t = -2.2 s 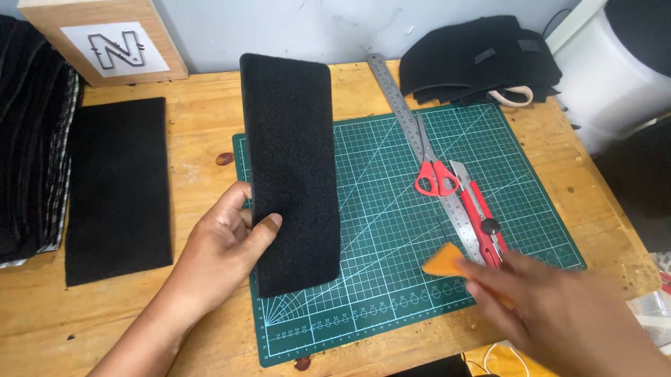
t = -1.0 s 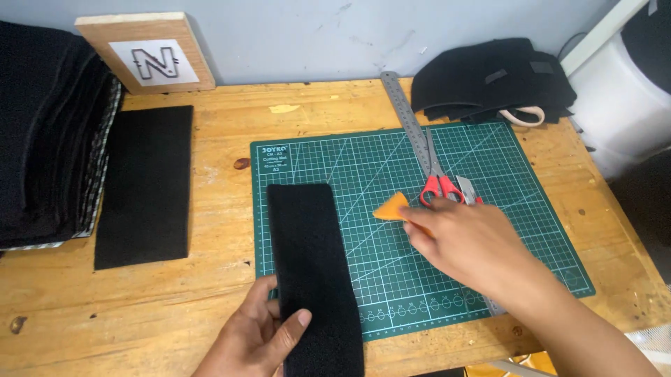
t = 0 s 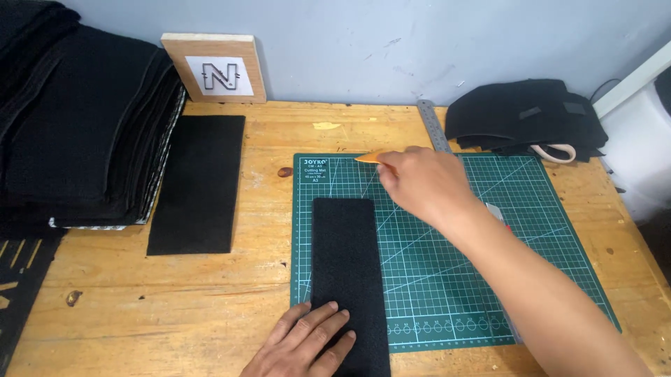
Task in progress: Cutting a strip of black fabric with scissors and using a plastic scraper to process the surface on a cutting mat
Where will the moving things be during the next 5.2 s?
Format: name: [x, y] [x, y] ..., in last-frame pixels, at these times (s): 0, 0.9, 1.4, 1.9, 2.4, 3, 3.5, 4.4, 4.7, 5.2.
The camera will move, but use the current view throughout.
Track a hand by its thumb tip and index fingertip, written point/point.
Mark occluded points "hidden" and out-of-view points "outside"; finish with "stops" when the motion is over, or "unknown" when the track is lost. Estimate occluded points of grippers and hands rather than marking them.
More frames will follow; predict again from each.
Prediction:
black fabric strip with rounded corners: [349, 285] [348, 282] [345, 270] [351, 252] [351, 256] [346, 249] [348, 254] [356, 257] [354, 250] [349, 257]
orange plastic scraper: [377, 159] [339, 151] [379, 167] [355, 286] [341, 201] [344, 311] [330, 229] [319, 221] [336, 286] [342, 195]
left hand: [338, 345]/[352, 336] [339, 341]/[355, 334] [355, 362]/[346, 346] [336, 374]/[356, 344] [341, 364]/[354, 345] [336, 358]/[352, 342] [342, 352]/[355, 338] [350, 353]/[361, 345] [348, 359]/[359, 346] [346, 349]/[354, 341]
right hand: [383, 165]/[379, 162] [330, 161]/[340, 167] [392, 178]/[392, 171] [353, 288]/[348, 286] [341, 207]/[336, 196] [360, 350]/[340, 322] [347, 249]/[324, 238] [332, 235]/[310, 222] [344, 339]/[330, 290] [359, 210]/[339, 192]

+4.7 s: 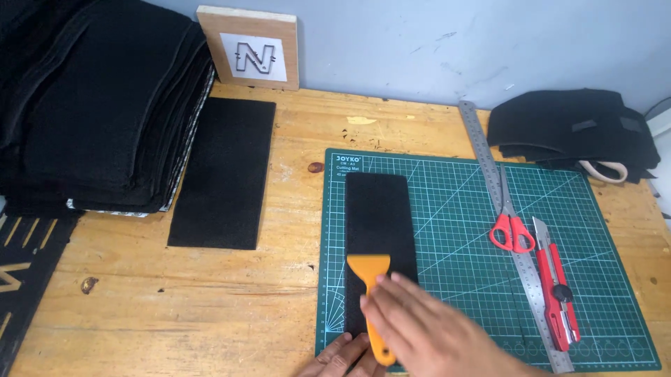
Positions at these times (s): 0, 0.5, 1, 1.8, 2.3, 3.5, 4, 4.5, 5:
orange plastic scraper: [372, 299] [384, 201] [405, 297] [397, 227] [390, 194] [357, 220] [416, 238] [438, 334] [419, 292]
left hand: [372, 373]/[384, 361] [372, 363]/[383, 357] [375, 361]/[387, 354] [376, 359]/[389, 351] [371, 364]/[387, 352] [378, 362]/[389, 353] [375, 375]/[390, 350] [391, 349]/[385, 298] [391, 334]/[379, 304]
right hand: [379, 359]/[365, 303] [400, 219]/[382, 198] [432, 334]/[401, 304] [408, 254]/[393, 234] [397, 214]/[382, 196] [368, 236]/[348, 224] [417, 255]/[415, 238] [452, 371]/[430, 328] [439, 309]/[411, 285]

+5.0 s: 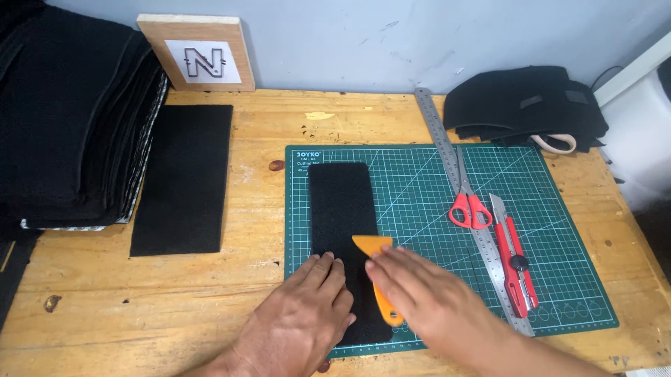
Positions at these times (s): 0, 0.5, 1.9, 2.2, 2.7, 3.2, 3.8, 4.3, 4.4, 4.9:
black fabric strip with rounded corners: [346, 247] [347, 246] [348, 250] [349, 249] [343, 251] [345, 248] [349, 250] [356, 262] stops
orange plastic scraper: [379, 274] [379, 287] [332, 204] [328, 188] [308, 232] [329, 182] [409, 204] [380, 213] [379, 206] [367, 193]
left hand: [355, 317]/[343, 290] [357, 320]/[353, 264] [355, 317]/[350, 269] [357, 317]/[351, 265] [375, 346]/[380, 328] [370, 344]/[377, 329] [368, 310]/[351, 253] [373, 324]/[355, 267] stops
right hand: [400, 288]/[369, 268] [401, 303]/[369, 278] [344, 216]/[319, 206] [344, 205]/[315, 191] [308, 241]/[301, 238] [332, 190]/[326, 173] [411, 214]/[404, 200] [412, 239]/[376, 213] [409, 230]/[375, 204] [385, 210]/[363, 194]

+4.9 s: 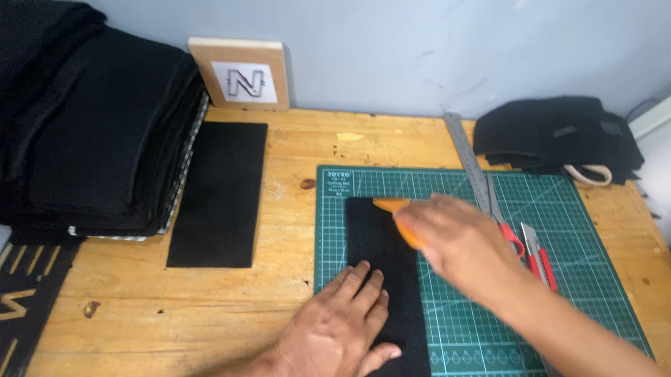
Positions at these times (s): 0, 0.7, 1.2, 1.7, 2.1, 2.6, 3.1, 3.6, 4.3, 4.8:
black fabric strip with rounded corners: [388, 285] [387, 288] [385, 291] [392, 284] [391, 283] [390, 283] [378, 282] [375, 272] stops
orange plastic scraper: [401, 218] [345, 200] [402, 192] [456, 199] [505, 215] [518, 212] [495, 219] [403, 302] [383, 221] [375, 290]
left hand: [398, 352]/[386, 293] [398, 352]/[385, 293] [397, 357]/[384, 292] [404, 349]/[389, 286] [405, 325]/[384, 268] [401, 328]/[381, 285] [399, 343]/[390, 292] [407, 363]/[394, 303] [398, 362]/[391, 312] [398, 362]/[392, 312]
right hand: [417, 236]/[396, 219] [349, 220]/[337, 202] [415, 211]/[401, 191] [460, 207]/[449, 190] [508, 224]/[502, 207] [519, 219]/[515, 202] [496, 229]/[494, 213] [418, 324]/[399, 299] [402, 242]/[376, 222] [392, 317]/[371, 287]

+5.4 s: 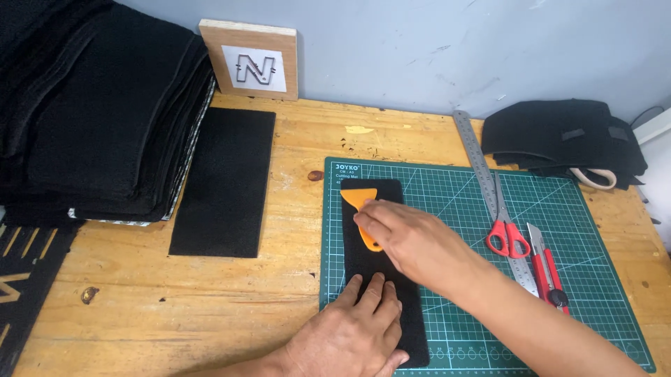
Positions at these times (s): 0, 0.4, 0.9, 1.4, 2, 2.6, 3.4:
orange plastic scraper: [363, 215] [368, 234] [358, 196] [379, 199] [413, 206] [393, 222] [312, 166]
left hand: [406, 357]/[398, 310] [405, 359]/[394, 317] [406, 358]/[398, 311] [405, 358]/[397, 311] [403, 359]/[398, 307] [407, 355]/[398, 303] outside/[397, 309]
right hand: [385, 237]/[356, 216] [389, 254]/[362, 235] [377, 215]/[352, 192] [394, 218]/[372, 195] [421, 225]/[407, 205] [404, 234]/[389, 218] [312, 167]/[312, 167]

